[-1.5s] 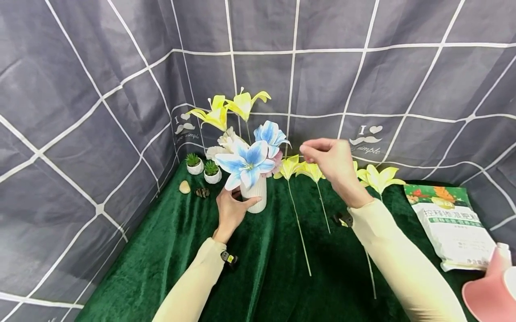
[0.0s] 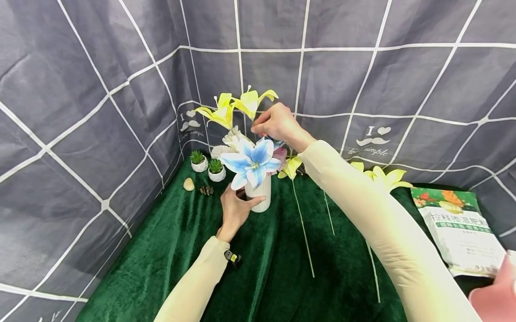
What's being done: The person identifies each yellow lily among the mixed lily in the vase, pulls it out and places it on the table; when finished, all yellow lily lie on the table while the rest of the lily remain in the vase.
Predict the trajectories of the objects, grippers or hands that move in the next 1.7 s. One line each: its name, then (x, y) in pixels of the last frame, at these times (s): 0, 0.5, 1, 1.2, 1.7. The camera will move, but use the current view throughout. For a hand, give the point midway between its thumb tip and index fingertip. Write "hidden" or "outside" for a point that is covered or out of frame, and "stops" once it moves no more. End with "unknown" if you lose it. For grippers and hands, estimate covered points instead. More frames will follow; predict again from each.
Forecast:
yellow lily with long stem: (249, 105) (261, 95) (271, 80) (276, 73) hidden
right hand: (255, 130) (262, 121) (269, 108) (272, 103) unknown

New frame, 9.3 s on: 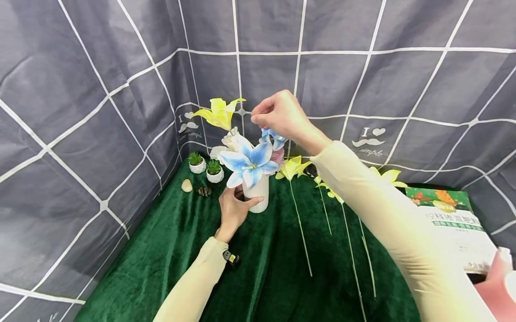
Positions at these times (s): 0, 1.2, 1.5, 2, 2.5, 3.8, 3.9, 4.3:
yellow lily with long stem: (219, 115) (226, 109) (230, 100) (237, 91) (244, 83) (261, 70) (265, 65) (276, 49)
right hand: (254, 119) (238, 133) (241, 125) (246, 119) (245, 116) (253, 109) (255, 106) (262, 95)

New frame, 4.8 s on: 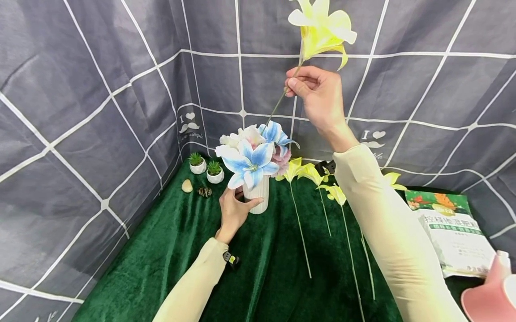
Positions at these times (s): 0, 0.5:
yellow lily with long stem: (319, 30) (338, 33)
right hand: (288, 79) (301, 75)

